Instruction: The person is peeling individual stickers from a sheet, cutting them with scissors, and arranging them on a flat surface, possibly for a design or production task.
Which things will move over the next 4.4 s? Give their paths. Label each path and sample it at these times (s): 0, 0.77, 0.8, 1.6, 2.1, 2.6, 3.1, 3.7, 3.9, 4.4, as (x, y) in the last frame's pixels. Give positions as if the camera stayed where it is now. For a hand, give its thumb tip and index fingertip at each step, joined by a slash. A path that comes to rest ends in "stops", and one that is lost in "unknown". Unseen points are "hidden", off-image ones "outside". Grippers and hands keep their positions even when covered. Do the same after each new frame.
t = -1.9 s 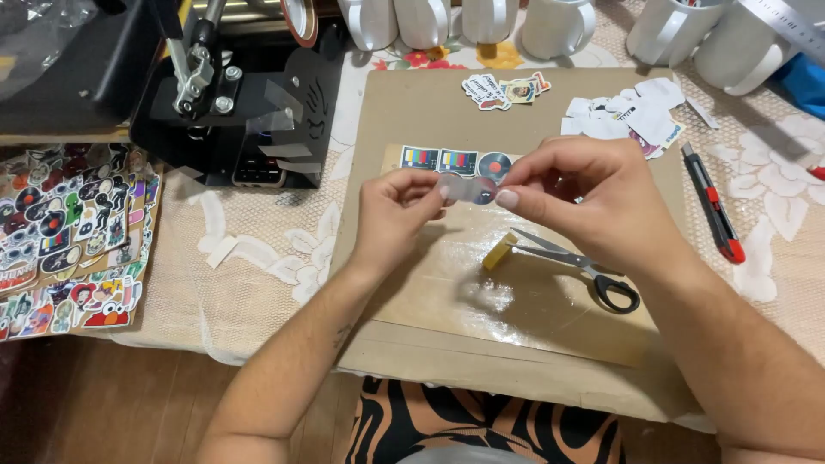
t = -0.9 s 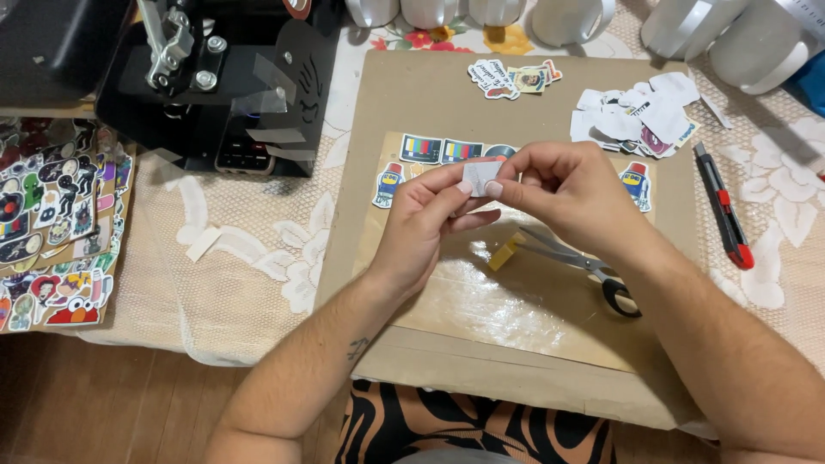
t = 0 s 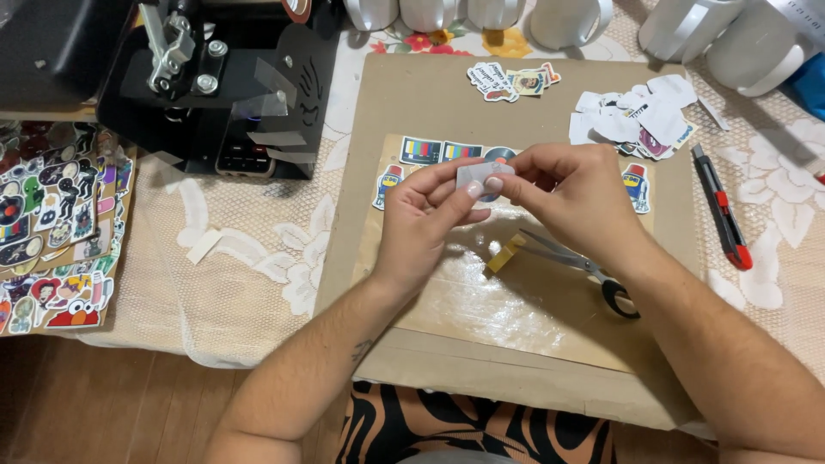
black-handled scissors: (589, 267) (589, 267) (589, 267) (562, 249) (563, 248) (572, 232) (568, 235) (539, 234) (565, 209) (536, 233)
yellow tape roll: (504, 254) (504, 254) (504, 254) (505, 257) (508, 264) (511, 265) (524, 252) (500, 241) (491, 237) (487, 227)
small white-backed sticker: (483, 179) (627, 108) (627, 108) hidden hidden hidden hidden hidden hidden hidden
left hand: (477, 187)/(480, 156) (508, 228)/(523, 202) (517, 240)/(531, 211) (519, 247)/(533, 228) (519, 252)/(531, 243) (522, 241)/(519, 247) (527, 225)/(530, 225) (487, 196)/(499, 204) (479, 192)/(490, 195) (473, 190)/(494, 188)
right hand: (498, 180)/(503, 178) (631, 128)/(659, 123) (623, 132)/(658, 132) (555, 267)/(551, 249) (555, 264)/(549, 246) (565, 243)/(559, 230) (534, 250)/(545, 240) (516, 247)/(518, 227) (556, 213)/(543, 195) (534, 250)/(538, 236)

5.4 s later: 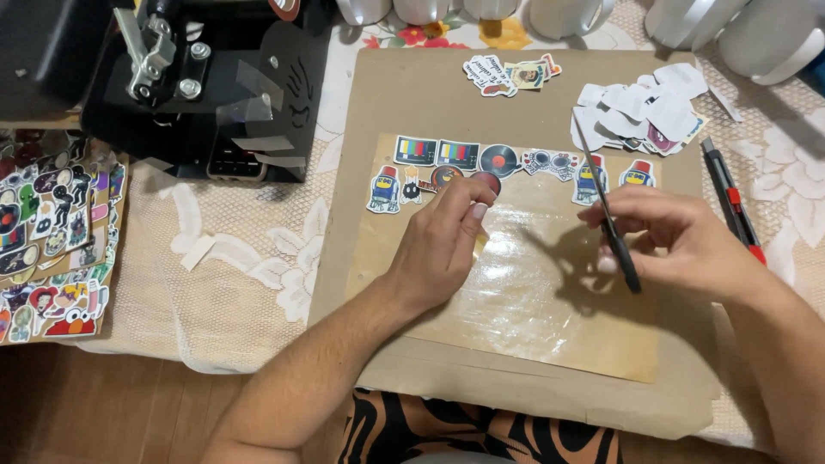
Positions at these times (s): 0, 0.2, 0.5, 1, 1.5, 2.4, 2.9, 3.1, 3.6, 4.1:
black-handled scissors: (606, 213) (594, 257) (587, 273) (586, 272) (579, 276) (578, 263) (582, 259) (594, 250) (588, 255) (559, 239)
yellow tape roll: (481, 240) hidden hidden hidden hidden (496, 245) (492, 246) (500, 226) (520, 282) (519, 276)
left hand: (476, 208)/(489, 202) (482, 218)/(490, 214) (486, 222)/(494, 219) (490, 223)/(499, 222) (493, 224)/(500, 226) (488, 224)/(511, 189) (495, 226)/(504, 182) (498, 220)/(480, 140) (536, 261)/(489, 143) (530, 256)/(487, 148)
right hand: (606, 266)/(583, 222) (610, 295)/(579, 266) (602, 336)/(582, 288) (599, 332)/(581, 294) (591, 332)/(570, 293) (586, 319)/(587, 286) (587, 312)/(589, 275) (589, 300)/(582, 270) (534, 276)/(565, 275) (517, 268)/(551, 260)

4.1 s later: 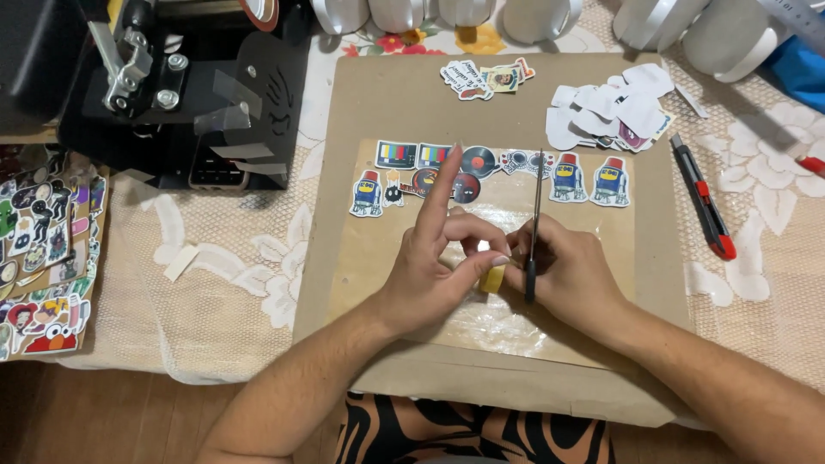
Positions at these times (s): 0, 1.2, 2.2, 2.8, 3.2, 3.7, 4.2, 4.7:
black-handled scissors: (534, 238) (591, 247) (583, 239) (575, 233) (621, 212) (522, 218) (526, 214) (584, 240)
yellow tape roll: (494, 276) (480, 266) (483, 248) (477, 239) (470, 243) (484, 265) (474, 265) (470, 254)
left hand: (501, 255)/(455, 151) (489, 231)/(458, 138) (472, 225)/(444, 133) (477, 227)/(443, 132) (468, 226)/(379, 126) (487, 239)/(392, 133) (478, 236)/(396, 127) (474, 227)/(384, 120)
right hand: (494, 268)/(526, 259) (617, 308)/(612, 258) (608, 301)/(609, 257) (598, 286)/(602, 249) (598, 267)/(606, 238) (493, 258)/(510, 245) (502, 284)/(516, 264) (613, 306)/(607, 251)

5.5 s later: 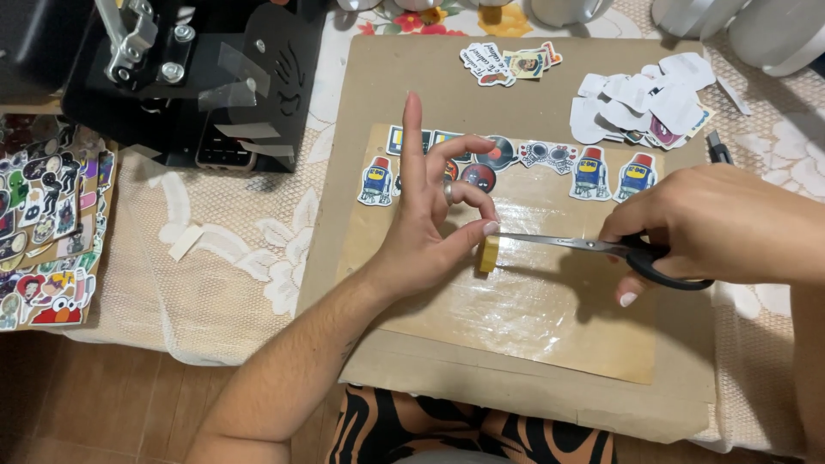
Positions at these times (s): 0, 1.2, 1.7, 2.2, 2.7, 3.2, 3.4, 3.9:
black-handled scissors: (592, 245) (655, 217) (535, 206) (554, 204) (614, 229) (606, 243) stops
left hand: (495, 221)/(412, 100) (494, 223)/(395, 109) (512, 232)/(393, 121) (497, 228)/(393, 129) (492, 221)/(396, 116) (492, 222)/(397, 114) (496, 223)/(399, 113) (496, 220)/(403, 110)
right hand: (615, 302)/(628, 267) (638, 288)/(641, 244) (502, 246)/(524, 238) (527, 256)/(524, 211) (624, 285)/(629, 237) (615, 293)/(626, 249) (607, 289)/(613, 256) (610, 274)/(635, 266)

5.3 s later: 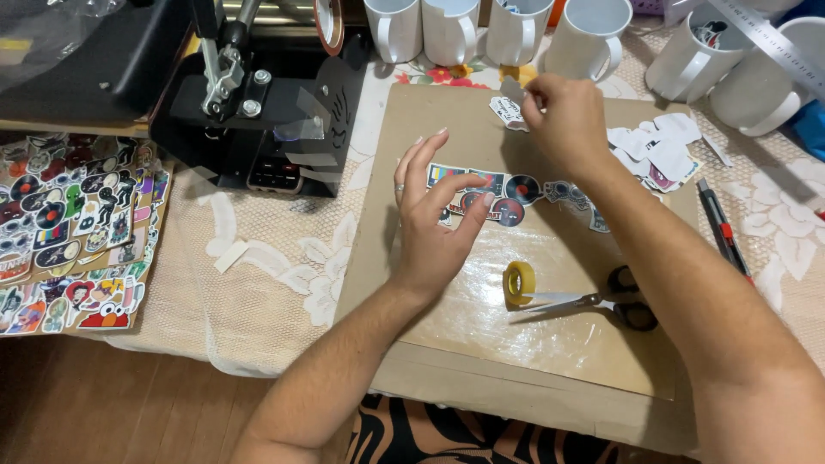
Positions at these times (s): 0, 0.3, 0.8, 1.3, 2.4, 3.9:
white die-cut sticker with lettering: (514, 92) (537, 150) (537, 174) (544, 176) (673, 147) hidden
left hand: (487, 196)/(486, 187) (499, 231)/(520, 192) (497, 240)/(525, 188) (506, 238)/(528, 184) (444, 199)/(453, 116) (470, 195)/(428, 129)
right hand: (533, 99)/(527, 98) (547, 164)/(554, 143) (554, 182)/(551, 149) (544, 188)/(557, 157) (687, 143)/(691, 116) (512, 129)/(525, 81)

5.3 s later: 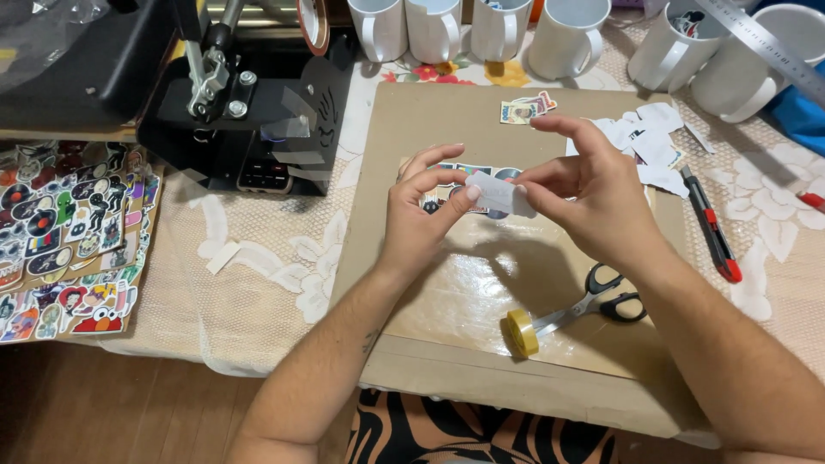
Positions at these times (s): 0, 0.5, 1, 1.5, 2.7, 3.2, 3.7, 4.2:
narrow white-backed sticker: (496, 195) (505, 199) (503, 198) (500, 203) (495, 198) (566, 143) (629, 118) hidden
white-backed die-cut sticker: (513, 200) (536, 208) (534, 227) stops
left hand: (475, 190)/(473, 186) (487, 203)/(480, 208) (479, 196)/(493, 199) (485, 205)/(502, 198) (478, 199)/(495, 198) (482, 200)/(490, 178) (456, 218)/(484, 147) (420, 208)/(450, 121)
right hand: (522, 190)/(532, 129) (535, 188)/(539, 132) (525, 207)/(528, 208) (509, 206)/(512, 205) (508, 193)/(513, 197) (593, 138)/(588, 145) (619, 112)/(626, 100) (524, 169)/(507, 174)

